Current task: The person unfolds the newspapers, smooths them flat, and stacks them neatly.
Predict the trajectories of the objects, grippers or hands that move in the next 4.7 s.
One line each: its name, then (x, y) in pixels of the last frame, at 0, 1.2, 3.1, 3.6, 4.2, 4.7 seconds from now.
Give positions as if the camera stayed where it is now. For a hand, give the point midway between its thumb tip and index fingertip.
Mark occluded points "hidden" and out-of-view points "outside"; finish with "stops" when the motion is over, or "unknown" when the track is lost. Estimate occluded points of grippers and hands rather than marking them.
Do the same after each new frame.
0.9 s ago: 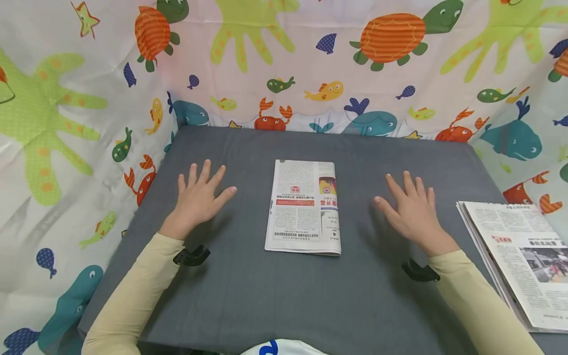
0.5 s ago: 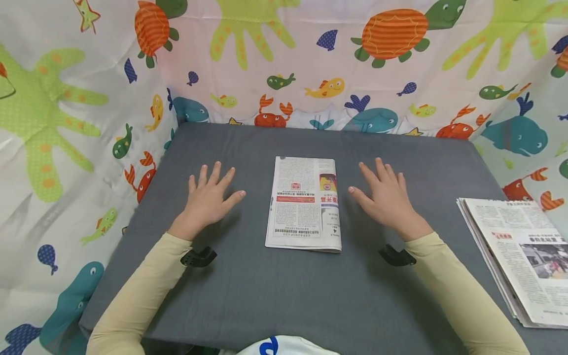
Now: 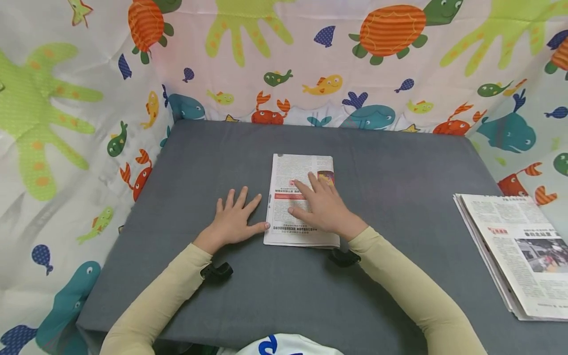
newspaper with a red and orange page: (302, 199) (302, 200) hidden (338, 203) stops
right hand: (295, 194) (272, 216) unknown

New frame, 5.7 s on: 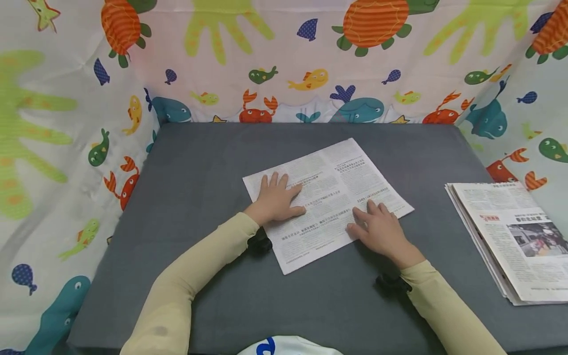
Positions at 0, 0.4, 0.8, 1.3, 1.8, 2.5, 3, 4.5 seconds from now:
left hand: (306, 197) (305, 216) (312, 227) unknown
right hand: (352, 215) (344, 196) (335, 187) (332, 183) (337, 193) (377, 232) (384, 237) (386, 236)

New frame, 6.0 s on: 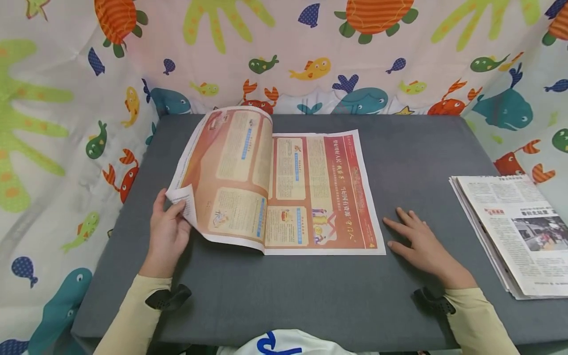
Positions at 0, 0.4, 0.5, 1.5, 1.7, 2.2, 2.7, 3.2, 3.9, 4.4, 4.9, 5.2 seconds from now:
newspaper with a red and orange page: (273, 187) (269, 189) (269, 189) (263, 190) (264, 189) (264, 189) (264, 189) (263, 192) (271, 208) (284, 209) (289, 202) (289, 200)
left hand: (179, 192) (159, 208) (155, 208) (283, 187) (291, 183) unknown

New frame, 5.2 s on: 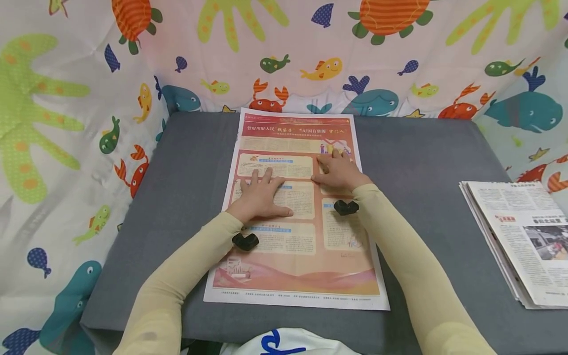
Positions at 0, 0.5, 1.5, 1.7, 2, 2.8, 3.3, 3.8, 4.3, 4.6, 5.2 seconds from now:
right hand: (316, 167) (316, 166) (315, 166) (314, 166) (292, 178) (237, 239) (237, 238) (238, 230) (244, 218) (247, 214) (254, 202)

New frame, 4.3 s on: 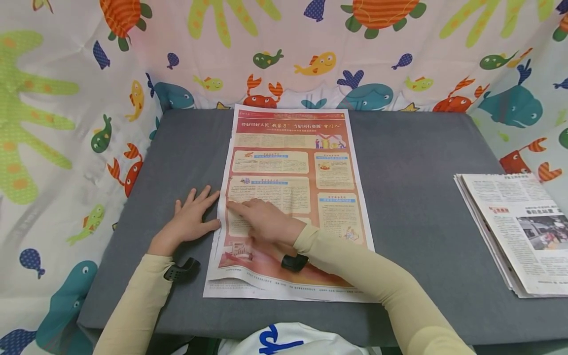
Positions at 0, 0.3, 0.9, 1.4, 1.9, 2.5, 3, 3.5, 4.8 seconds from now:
newspaper with a red and orange page: (292, 195) (292, 196) (292, 195) (293, 196) (294, 197) (302, 192) (314, 194) stops
left hand: (223, 205) (224, 205) (226, 208) (227, 208) (226, 211) (202, 212) (184, 211) (184, 209) (179, 204)
right hand: (240, 217) (242, 213) (250, 201) (263, 184) (304, 160) (399, 143) (446, 171) (446, 202) (490, 213)

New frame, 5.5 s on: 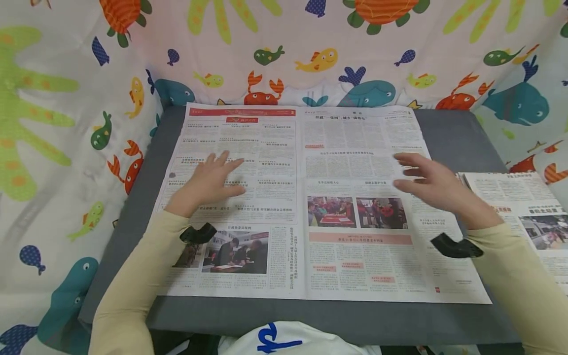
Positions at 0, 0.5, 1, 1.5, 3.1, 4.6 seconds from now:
right hand: (393, 170) (310, 193) (305, 195) (340, 190) unknown

